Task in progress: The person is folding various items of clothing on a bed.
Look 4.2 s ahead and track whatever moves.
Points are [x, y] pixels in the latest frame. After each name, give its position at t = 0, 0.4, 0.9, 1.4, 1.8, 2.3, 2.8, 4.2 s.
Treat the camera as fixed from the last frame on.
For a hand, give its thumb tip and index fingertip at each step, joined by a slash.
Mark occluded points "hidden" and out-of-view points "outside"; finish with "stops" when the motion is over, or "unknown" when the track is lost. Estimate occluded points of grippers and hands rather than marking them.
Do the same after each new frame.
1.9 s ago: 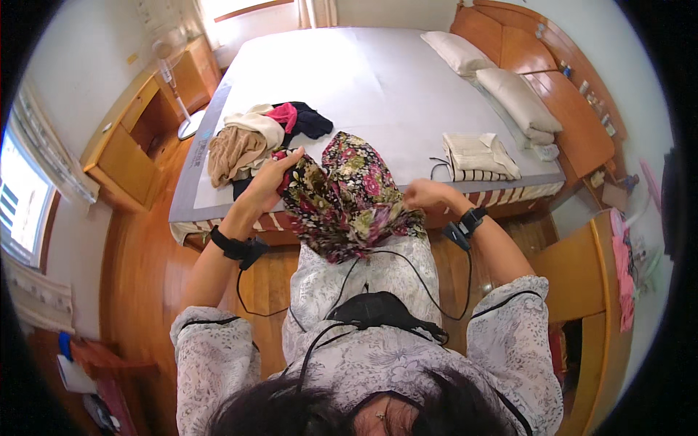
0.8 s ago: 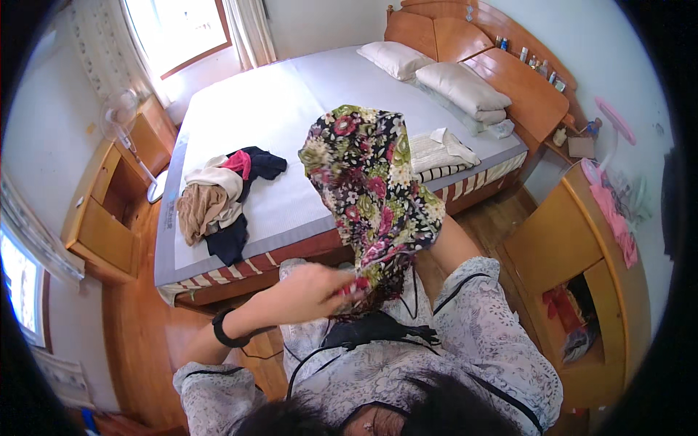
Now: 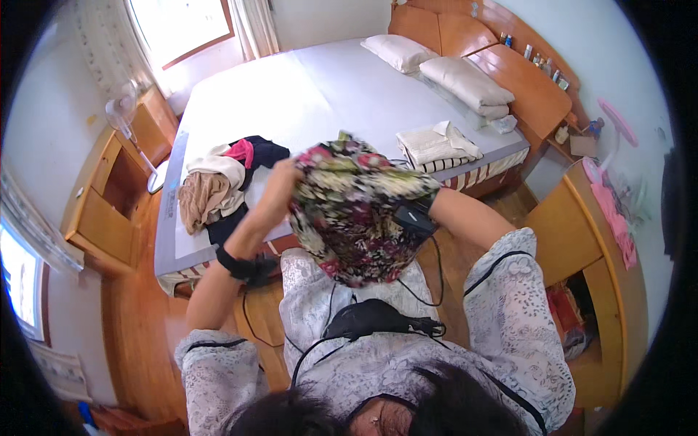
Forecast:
black floral shirt: [354, 209] [344, 205] [331, 189] [335, 216] [313, 213] [299, 193] [283, 195] [295, 193]
left hand: [302, 175]/[316, 167] [288, 176]/[279, 154] [277, 136]/[286, 131] [334, 189]/[328, 159] [289, 160]/[301, 160] [243, 136]/[272, 134] [205, 146]/[234, 138] [192, 100]/[207, 103]
right hand: [356, 178]/[336, 162] [334, 137]/[324, 141] [316, 165]/[332, 160] [302, 155]/[307, 166] [345, 154]/[344, 151] [321, 196]/[305, 183] [359, 218]/[354, 206] [359, 198]/[340, 181]

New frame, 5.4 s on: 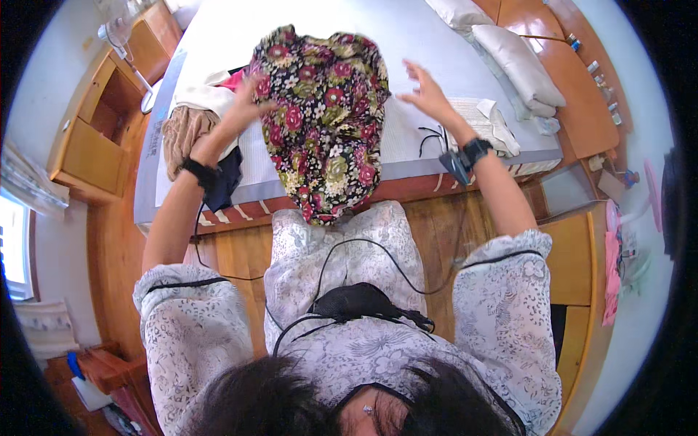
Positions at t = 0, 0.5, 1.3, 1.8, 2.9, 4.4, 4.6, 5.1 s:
black floral shirt: [322, 120] [324, 127] [341, 128] [330, 130] [338, 150] [348, 215] [321, 117] [346, 82]
left hand: [274, 103]/[266, 76] [312, 196]/[305, 171] [308, 163]/[304, 160] [245, 171]/[252, 171] [242, 200]/[241, 196] [211, 148]/[216, 145] [153, 46]/[158, 40] [194, 126]/[197, 116]
right hand: [397, 97]/[406, 63] [375, 162]/[387, 145] [425, 166]/[427, 164] [445, 177]/[443, 170] [435, 179]/[433, 171] [488, 125]/[471, 122] [515, 23]/[499, 6] [476, 104]/[467, 92]

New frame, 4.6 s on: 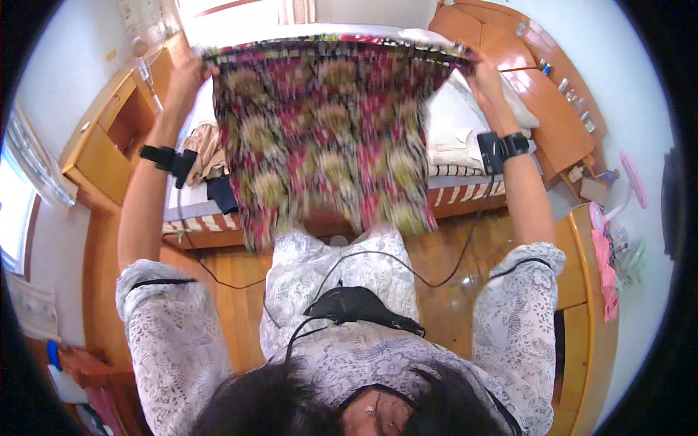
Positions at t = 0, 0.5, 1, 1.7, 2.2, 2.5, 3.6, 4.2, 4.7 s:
black floral shirt: [327, 133] [347, 111] [344, 184] [346, 206] [341, 207] [342, 206] [349, 204] [349, 204] [343, 205]
left hand: [205, 60]/[210, 57] [225, 132]/[228, 126] [251, 238]/[261, 238] [266, 209]/[267, 206] [278, 193]/[274, 197] [276, 188]/[273, 185] [264, 187]/[266, 192] [244, 188]/[246, 192] [239, 194]/[242, 195]
right hand: [470, 53]/[459, 43] [451, 126]/[442, 118] [436, 236]/[427, 235] [426, 206]/[425, 211] [411, 199]/[406, 201] [411, 197]/[408, 197] [419, 193]/[415, 195] [437, 186]/[423, 189] [427, 194]/[417, 193]

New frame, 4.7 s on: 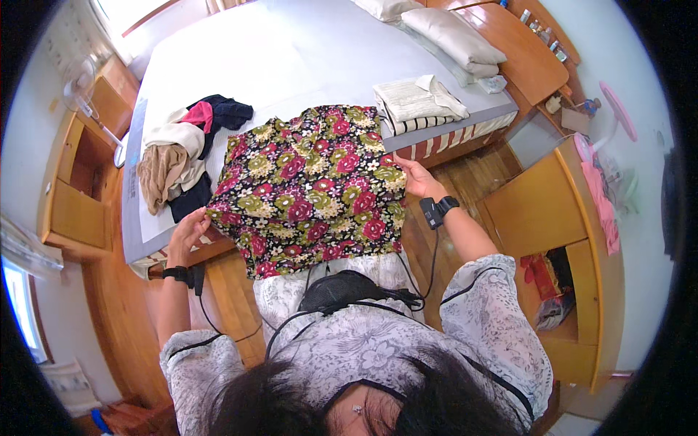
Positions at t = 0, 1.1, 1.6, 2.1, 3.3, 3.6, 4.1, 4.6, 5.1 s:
black floral shirt: [309, 191] [305, 169] [311, 200] [299, 147] [289, 117] [299, 148] [299, 139] [301, 168] [280, 69]
left hand: [201, 210]/[205, 211] [176, 176]/[181, 176] [202, 229]/[202, 230] [183, 198]/[190, 192] [200, 171]/[201, 173] [218, 208]/[219, 207] [191, 185]/[191, 184] [161, 142]/[164, 142] [146, 91]/[153, 85]
right hand: [396, 156]/[384, 157] [415, 95]/[413, 98] [410, 166]/[408, 173] [432, 92]/[425, 95] [405, 112]/[403, 113] [406, 153]/[405, 155] [417, 127]/[414, 132] [422, 68]/[422, 69] [419, 26]/[410, 25]

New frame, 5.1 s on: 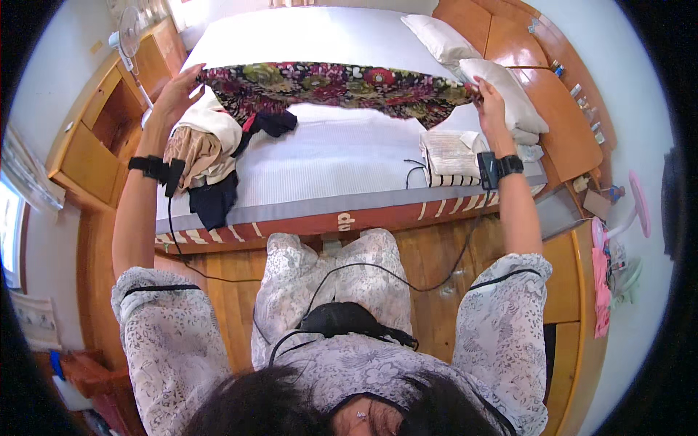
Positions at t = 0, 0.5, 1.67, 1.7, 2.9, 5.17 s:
black floral shirt: [338, 89] [329, 169] [336, 179] [334, 179] [329, 175] [347, 190]
left hand: [195, 70]/[204, 65] [235, 201]/[239, 201] [255, 216]/[257, 200] [263, 217]/[267, 201] [326, 212]/[327, 207] [287, 123]/[287, 136]
right hand: [480, 82]/[472, 79] [426, 190]/[421, 189] [428, 208]/[423, 206] [429, 208]/[424, 207] [424, 215]/[420, 209] [421, 189]/[425, 185]

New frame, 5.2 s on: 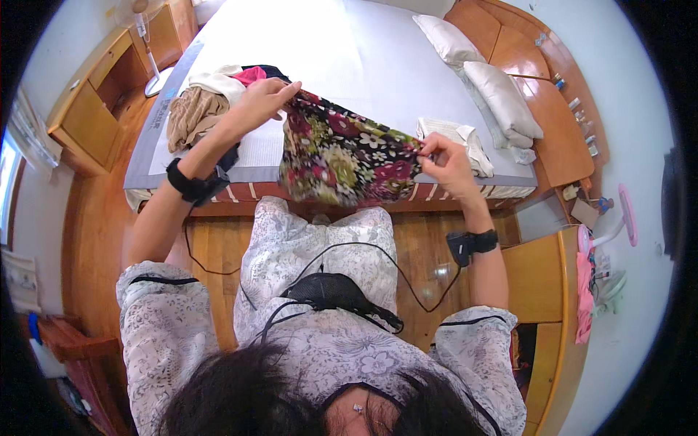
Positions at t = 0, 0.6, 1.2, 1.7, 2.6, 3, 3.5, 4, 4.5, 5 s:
black floral shirt: [347, 153] [344, 80] [337, 158] [338, 163] [339, 157] [338, 145] [338, 149] stops
left hand: [299, 85]/[296, 99] [285, 58]/[287, 55] [282, 205]/[284, 202] [285, 204]/[287, 198] [284, 179]/[290, 175] [294, 119]/[290, 115] [324, 153]/[326, 135] [317, 152]/[315, 132] [298, 154]/[282, 138] [297, 144]/[300, 143]
right hand: [417, 160]/[420, 157] [409, 82]/[409, 79] [379, 201]/[373, 191] [383, 207]/[383, 202] [384, 187]/[384, 183] [377, 124]/[386, 120] [348, 152]/[350, 134] [344, 152]/[350, 133] [359, 156]/[376, 149] [361, 157]/[371, 149]

